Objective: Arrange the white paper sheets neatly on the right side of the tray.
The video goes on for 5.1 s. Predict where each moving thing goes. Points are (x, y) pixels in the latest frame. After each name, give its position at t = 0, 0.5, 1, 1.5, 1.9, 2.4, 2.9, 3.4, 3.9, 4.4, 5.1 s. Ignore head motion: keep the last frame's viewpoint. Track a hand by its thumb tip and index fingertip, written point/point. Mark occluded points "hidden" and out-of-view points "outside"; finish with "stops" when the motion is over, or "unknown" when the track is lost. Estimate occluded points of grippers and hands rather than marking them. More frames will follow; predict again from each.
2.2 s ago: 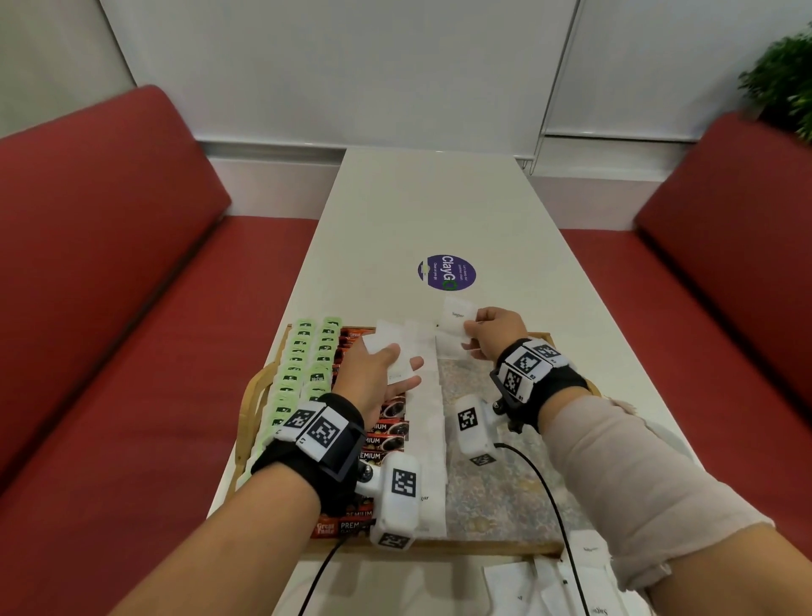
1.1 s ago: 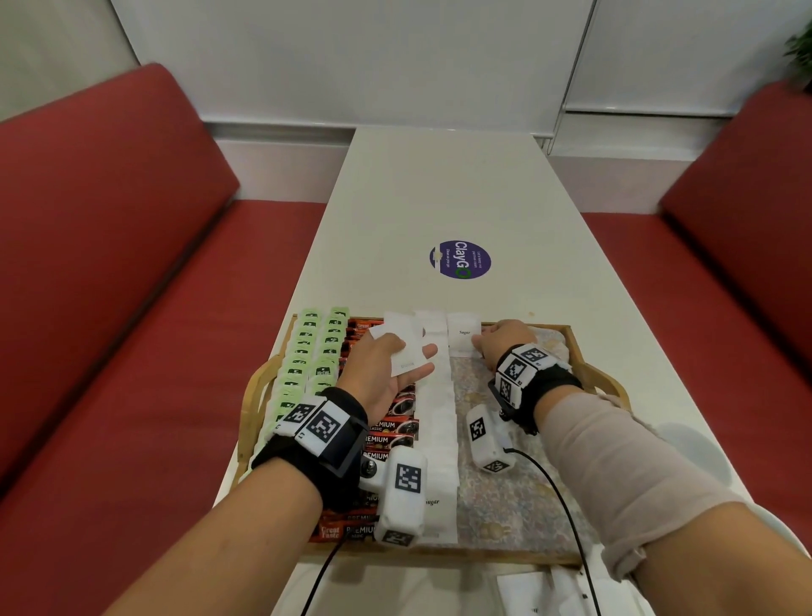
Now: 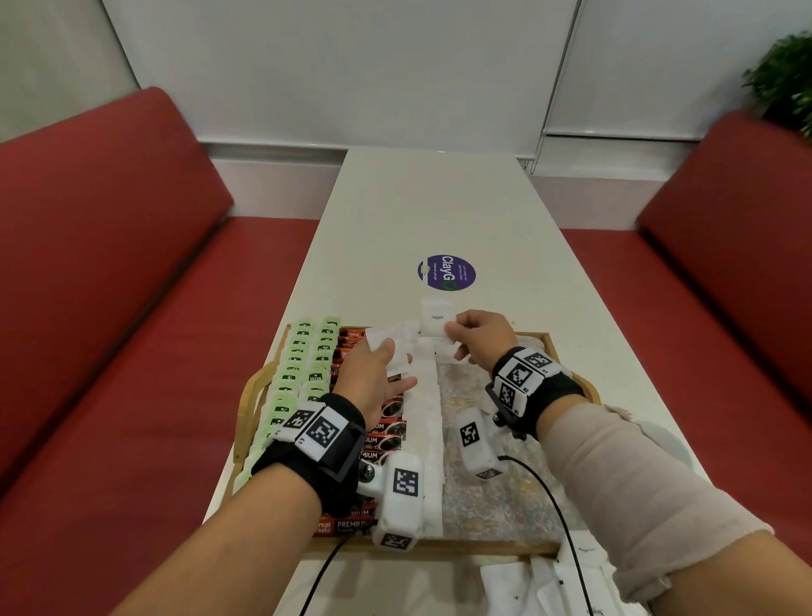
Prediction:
white sugar packet: (438, 318) (451, 341) (451, 348) (448, 350) hidden hidden hidden hidden hidden hidden hidden
white sugar packet: (388, 345) (386, 347) (385, 346) (393, 345) (403, 341) (460, 339) (453, 359) stops
bunch of white sugar packets: hidden hidden hidden hidden hidden hidden hidden hidden (525, 603) (525, 603) (559, 615)
left hand: (388, 338)/(397, 326) (388, 337)/(395, 322) (386, 337)/(397, 324) (394, 336)/(393, 332) (400, 334)/(401, 332) (398, 344)/(393, 335) (396, 349)/(392, 337) (398, 350)/(397, 339) (415, 378)/(414, 365) (478, 472)/(475, 454) (537, 603)/(543, 601)
right hand: (447, 326)/(452, 333) (460, 346)/(463, 352) (463, 342)/(476, 353) (448, 323)/(457, 334) (412, 337)/(421, 345) (472, 338)/(472, 347) (464, 355)/(465, 366) (461, 352)/(471, 364) (470, 351)/(482, 359) (544, 449)/(561, 464) outside/(588, 580)

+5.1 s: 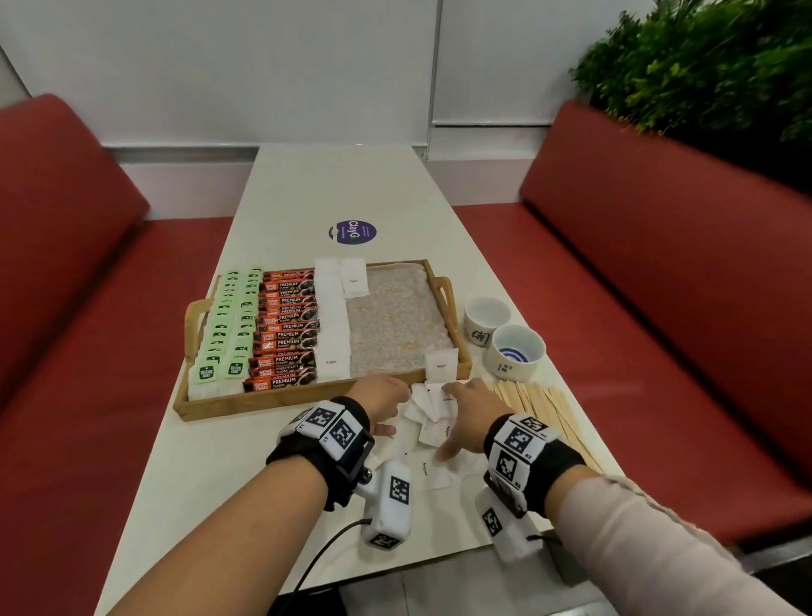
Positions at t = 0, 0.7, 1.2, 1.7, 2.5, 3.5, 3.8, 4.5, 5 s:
bunch of white sugar packets: (429, 409) (427, 417) (424, 413) (400, 401) (384, 367) (375, 365) (356, 376) (358, 346) (336, 299)
white sugar packet: hidden hidden hidden hidden hidden hidden (382, 350) (364, 318) (349, 273)
left hand: (406, 391)/(410, 390) (426, 403)/(426, 407) (419, 403)/(424, 405) (395, 395)/(400, 393) (381, 365)/(387, 354) (367, 347)/(385, 349) (360, 360)/(377, 361) (370, 337)/(384, 335) (344, 284)/(357, 279)
right hand: (435, 457)/(446, 386) (421, 450)/(426, 385) (418, 440)/(418, 383) (423, 372)/(419, 375) (385, 362)/(394, 341) (371, 358)/(363, 327) (382, 331)/(372, 308) (358, 313)/(359, 286) (362, 272)/(363, 277)

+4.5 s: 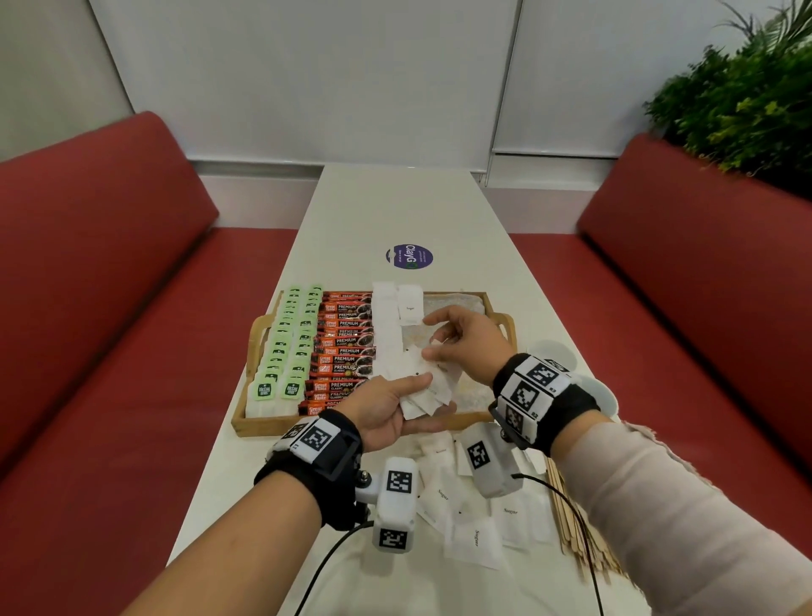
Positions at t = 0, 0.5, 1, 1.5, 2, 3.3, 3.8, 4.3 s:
bunch of white sugar packets: (417, 384) (396, 327) (369, 304) (367, 307) (365, 305) (376, 304) (370, 301) (366, 301)
white sugar packet: (428, 356) (414, 306) (424, 306) (412, 317) (411, 319) hidden hidden hidden
left hand: (435, 379)/(447, 375) (408, 317)/(421, 313) (380, 295)/(387, 291) (376, 300)/(381, 296) (374, 297)/(381, 295) (395, 303)/(392, 288) (387, 295)/(389, 286) (380, 294)/(383, 290)
right hand: (422, 350)/(425, 322) (427, 306)/(428, 311) (438, 308)/(434, 310) (421, 316)/(421, 317) (426, 317)/(427, 324) (408, 284)/(412, 288) (407, 282)/(415, 285) (410, 289)/(419, 293)

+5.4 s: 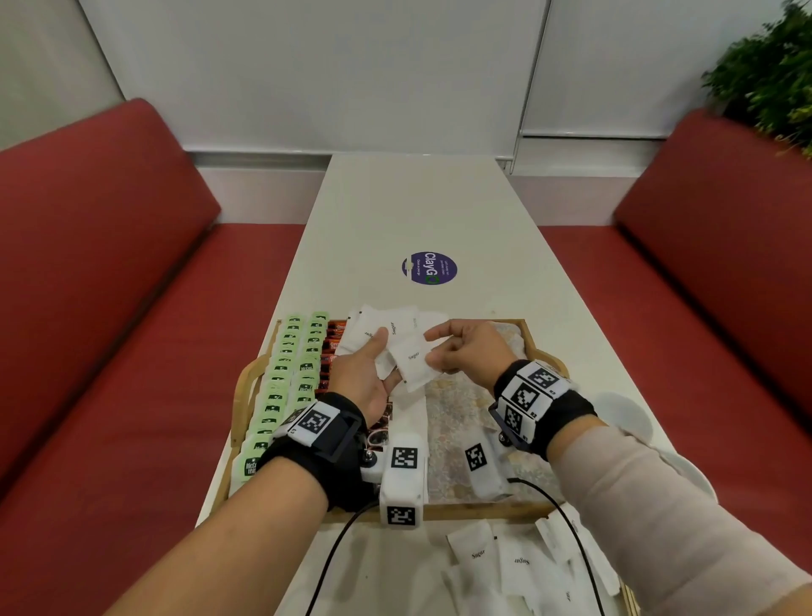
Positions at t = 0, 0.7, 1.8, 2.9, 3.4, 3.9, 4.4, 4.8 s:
bunch of white sugar packets: (373, 335) (358, 341) (365, 355) (355, 353) (371, 361) (389, 376) (385, 372) (382, 377)
white sugar packet: (414, 358) (436, 361) (436, 365) hidden hidden hidden hidden hidden
white sugar packet: hidden hidden (408, 337) (432, 368) (433, 372) hidden hidden hidden
left hand: (388, 332)/(394, 325) (369, 338)/(374, 333) (384, 346)/(385, 343) (375, 346)/(375, 344) (390, 357)/(394, 349) (377, 347)/(403, 354) (366, 348)/(400, 361) (370, 356)/(398, 360)
right hand: (426, 360)/(426, 342) (452, 366)/(452, 357) (424, 327)/(426, 330) (446, 364)/(451, 368) (408, 333)/(412, 339) (408, 356)/(394, 351) (405, 369)/(394, 353) (404, 375)/(382, 354)

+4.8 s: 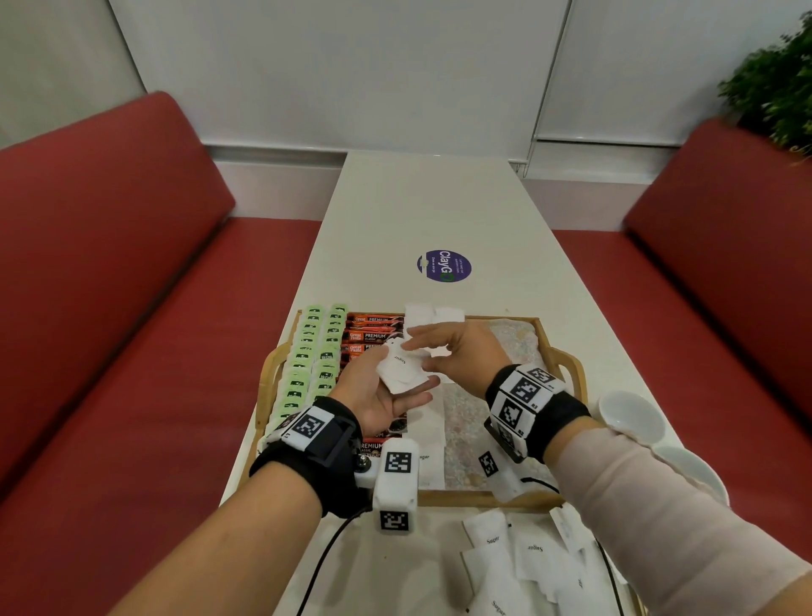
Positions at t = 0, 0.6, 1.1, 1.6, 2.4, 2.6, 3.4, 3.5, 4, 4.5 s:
bunch of white sugar packets: (402, 367) (396, 360) (406, 359) (388, 347) (394, 350) (396, 352) (426, 392) (428, 397) hidden hidden
white sugar packet: hidden (419, 324) (422, 337) (463, 354) (453, 371) (453, 372) hidden hidden hidden hidden
white sugar packet: hidden hidden hidden hidden hidden hidden (430, 375) (435, 378) (449, 358) (439, 346)
white sugar packet: hidden hidden hidden hidden hidden hidden hidden hidden (429, 413) (420, 394)
left hand: (391, 346)/(418, 352) (390, 343)/(410, 342) (419, 339)/(426, 329) (392, 334)/(403, 329) (400, 337)/(407, 330) (409, 340)/(412, 330) (412, 347)/(441, 360) (407, 351)/(443, 370) (410, 362)/(452, 383) (437, 364)/(437, 351)
right hand: (424, 366)/(403, 345) (437, 327)/(435, 332) (438, 337)/(443, 341) (479, 359)/(479, 366) (465, 375)/(471, 373) (464, 378)/(471, 381) (448, 382)/(429, 357) (452, 391)/(434, 364) (474, 361)/(462, 366) (456, 356)/(464, 362)

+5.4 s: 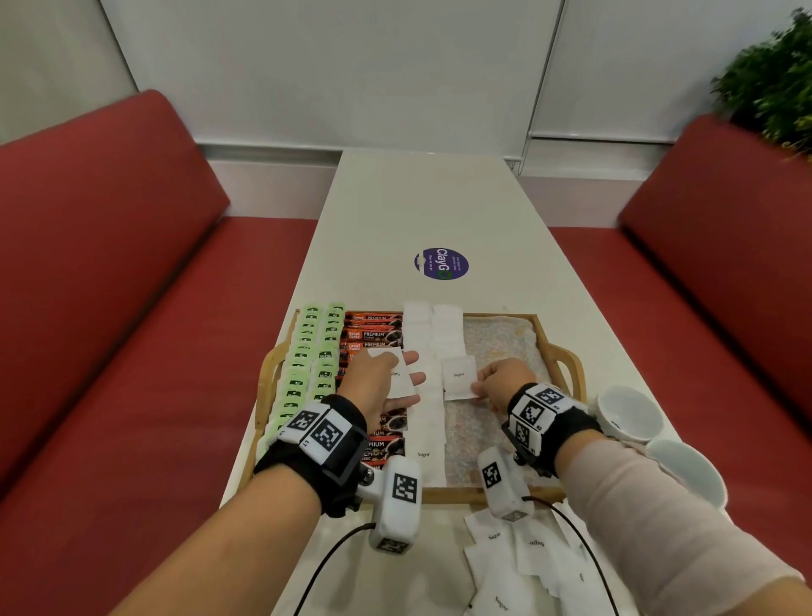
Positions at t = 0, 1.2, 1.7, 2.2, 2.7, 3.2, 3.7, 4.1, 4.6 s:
white sugar packet: (393, 373) (417, 367) (437, 355) (467, 365) (461, 391) stops
left hand: (391, 360)/(404, 349) (408, 349)/(408, 345) (403, 325)/(431, 346) (428, 352)/(426, 341) (411, 355)/(416, 344) (411, 352)/(417, 342) (413, 352)/(418, 343) (417, 364)/(422, 355) (458, 452)/(464, 445)
right hand: (471, 387)/(476, 388) (448, 355)/(432, 346) (444, 351)/(454, 360) (482, 364)/(490, 372) (472, 390)/(480, 390) (472, 389)/(478, 392) (470, 381)/(477, 387) (467, 379)/(480, 387) (516, 458)/(532, 465)

